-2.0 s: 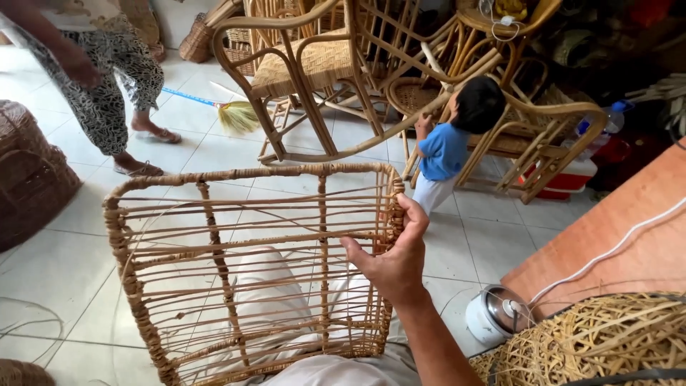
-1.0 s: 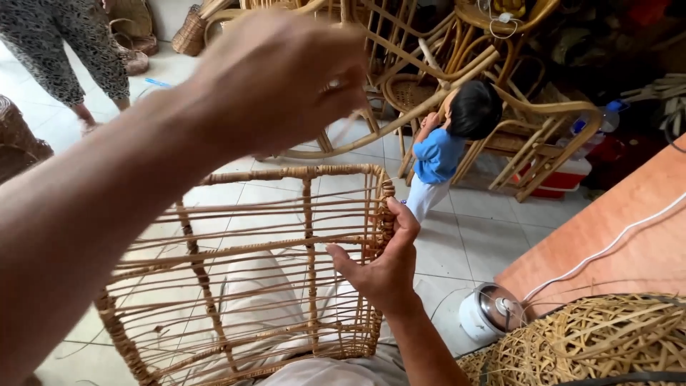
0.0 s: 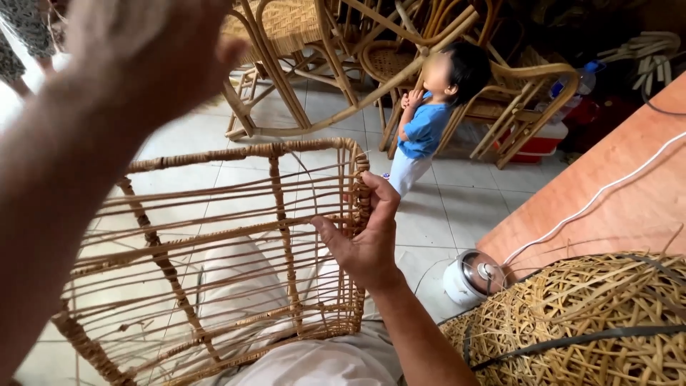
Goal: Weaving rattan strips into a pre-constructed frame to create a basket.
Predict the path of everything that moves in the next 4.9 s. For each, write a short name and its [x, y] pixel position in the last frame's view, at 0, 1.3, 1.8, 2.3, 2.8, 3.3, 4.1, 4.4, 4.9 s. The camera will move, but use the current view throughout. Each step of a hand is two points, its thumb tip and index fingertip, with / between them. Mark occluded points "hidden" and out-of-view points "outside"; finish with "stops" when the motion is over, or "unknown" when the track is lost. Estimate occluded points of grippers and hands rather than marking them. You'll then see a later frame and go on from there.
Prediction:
rectangular rattan basket frame: [220, 257] [220, 258] [212, 261] [196, 269] [200, 257] [213, 262] [206, 269] [194, 276] [184, 275]
long thin rattan strip: [303, 169] [308, 176] [318, 164] [313, 159] [301, 135] [297, 157] [315, 134] [322, 127] [316, 122]
left hand: [229, 32]/outside [287, 153]/[284, 146] [313, 146]/[294, 144] [295, 132]/[276, 133] [277, 105]/[267, 117] [266, 110]/[255, 123] [296, 109]/[284, 119] [303, 113]/[285, 129] [298, 103]/[280, 117]
right hand: [318, 222]/[365, 178] [318, 228]/[365, 179] [319, 230]/[367, 181] [316, 238]/[379, 177] [310, 287]/[357, 218] [318, 274]/[329, 233] [321, 220]/[336, 166] [315, 174]/[314, 140] [313, 210]/[312, 131]

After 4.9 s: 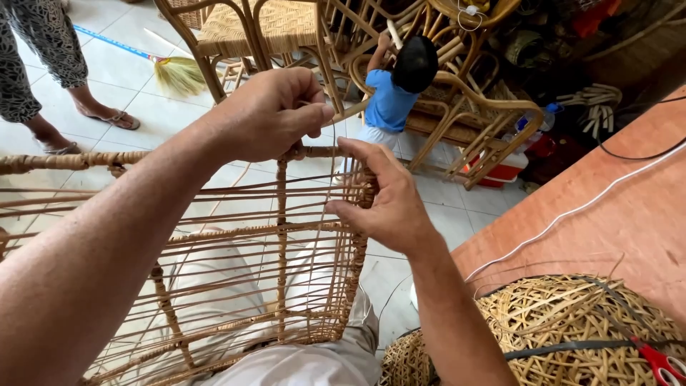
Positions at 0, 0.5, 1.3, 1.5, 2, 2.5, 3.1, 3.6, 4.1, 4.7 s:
rectangular rattan basket frame: [204, 257] [205, 268] [190, 259] [190, 257] [192, 265] [203, 258] [216, 252] [209, 252] [202, 259] [206, 258]
long thin rattan strip: [334, 134] [330, 121] [340, 134] [345, 127] [358, 124] [352, 164] [374, 127] [364, 122] [353, 120] [352, 120]
left hand: [331, 116]/[313, 125] [328, 124]/[318, 98] [329, 244]/[308, 250] [321, 242]/[311, 254] [327, 253]/[314, 269] [328, 268]/[333, 265] [309, 295]/[296, 305] [309, 325]/[313, 293] [314, 310]/[318, 286] [316, 307]/[320, 293]
right hand: [329, 212]/[339, 141] [337, 146]/[327, 148] [342, 137]/[338, 147] [340, 134]/[336, 151] [346, 141]/[345, 155] [351, 158]/[348, 169] [362, 141]/[366, 156] [350, 137]/[356, 149] [343, 139]/[349, 151] [343, 141]/[349, 153]

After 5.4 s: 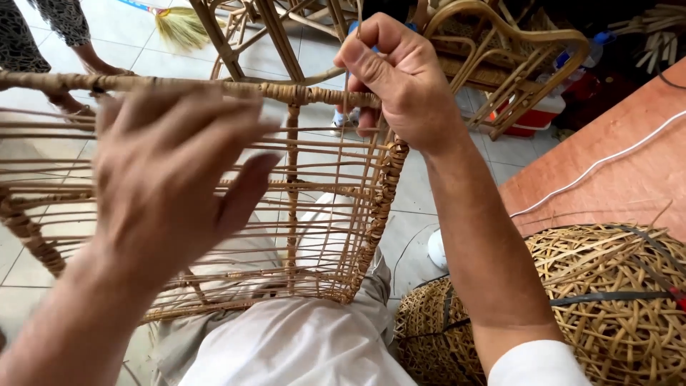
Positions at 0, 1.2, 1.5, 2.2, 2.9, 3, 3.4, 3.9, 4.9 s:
rectangular rattan basket frame: [220, 198] [188, 179] [205, 196] [195, 204] [202, 209] [198, 212] [199, 215] [203, 226] [207, 215]
long thin rattan strip: [358, 27] [239, 33] [249, 72] [161, 108] [278, 165] [276, 161] [275, 166] [246, 116] [261, 149]
left hand: [273, 141]/[267, 122] [250, 55]/[248, 55] [262, 91]/[256, 95] [243, 109]/[223, 94] [255, 186]/[267, 189] [276, 183]/[268, 186] [273, 196]/[270, 173] [266, 166]/[262, 165] [251, 141]/[255, 142]
right hand: [351, 48]/[343, 62] [296, 195]/[296, 188] [295, 197]/[293, 188] [303, 210]/[298, 189] [303, 215]/[297, 197] [305, 217]/[300, 198] [299, 220]/[301, 198] [303, 223]/[302, 203] [305, 222]/[299, 202]

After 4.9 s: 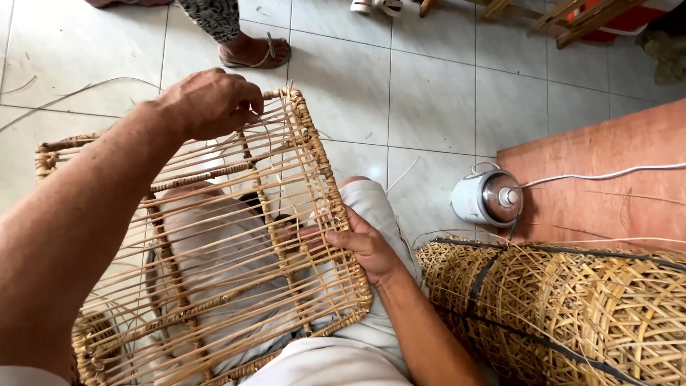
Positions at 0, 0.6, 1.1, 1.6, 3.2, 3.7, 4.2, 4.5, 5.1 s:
rectangular rattan basket frame: [209, 241] [207, 238] [211, 235] [213, 239] [206, 234] [211, 235] [204, 243] [202, 255] [204, 259]
long thin rattan strip: [263, 123] [284, 155] [285, 175] [261, 140] [288, 112] [283, 105] [277, 95] [283, 101] [293, 109]
left hand: [248, 114]/[253, 113] [262, 163]/[268, 168] [282, 183]/[271, 171] [266, 139]/[266, 125] [264, 60]/[249, 70] unknown
right hand: [333, 241]/[321, 205] [327, 239]/[323, 201] [326, 241]/[322, 204] [329, 241]/[325, 205] [339, 241]/[357, 176] [305, 247]/[326, 232] [312, 245]/[331, 218] [313, 234]/[330, 212] [310, 229]/[319, 210]

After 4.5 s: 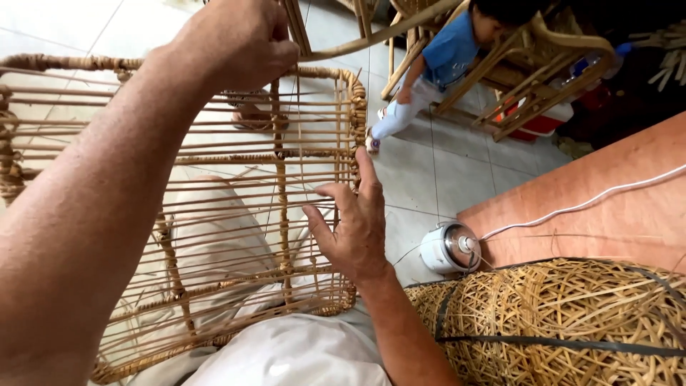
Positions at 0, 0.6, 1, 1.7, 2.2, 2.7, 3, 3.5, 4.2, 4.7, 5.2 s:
rectangular rattan basket frame: [204, 209] [206, 210] [200, 213] [209, 215] [210, 213] [204, 206] [211, 201] [218, 199] [208, 215] [197, 227] [198, 221]
long thin rattan strip: [298, 91] [306, 92] [307, 94] [295, 91] [290, 88] [316, 87] [317, 83] [321, 72] [345, 95] [384, 112] [366, 130]
left hand: [290, 54]/[277, 63] [293, 59]/[274, 67] [296, 66]/[276, 70] [298, 45]/[293, 66] [299, 34]/[293, 53] [325, 37]/[308, 57] [323, 32]/[311, 54] [328, 34]/[311, 56] [355, 64]/[341, 71] [405, 84]/[396, 78] [390, 71]/[371, 69]
right hand: [305, 207]/[322, 189] [305, 195]/[313, 186] [303, 194]/[309, 190] [328, 192]/[376, 159] [305, 175]/[391, 122] [317, 183]/[402, 99] [314, 211]/[391, 146] [316, 253]/[388, 188] [376, 168]/[363, 126] [382, 182]/[358, 135] [363, 137]/[365, 97]

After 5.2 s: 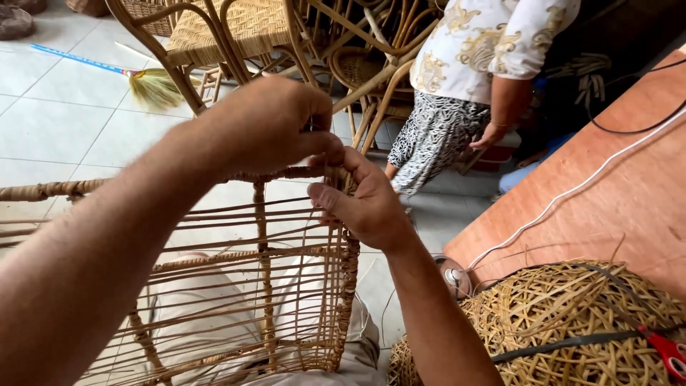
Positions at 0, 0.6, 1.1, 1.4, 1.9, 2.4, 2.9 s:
rectangular rattan basket frame: [188, 284] [204, 276] [201, 279] [194, 268] [188, 287] [187, 293] [191, 292]
long thin rattan strip: [318, 188] [315, 161] [329, 144] [333, 160] [320, 167] [314, 179] [320, 186]
left hand: [327, 142]/[314, 143] [302, 138]/[283, 129] [335, 165]/[306, 182] [345, 151]/[334, 147] [336, 153]/[317, 158] [323, 165]/[290, 147] [294, 329]/[290, 282]
right hand: [316, 194]/[313, 164] [322, 195]/[318, 169] [325, 193]/[326, 168] [324, 208]/[336, 154] [326, 200]/[322, 157] [323, 189]/[322, 156] [328, 190]/[324, 170]

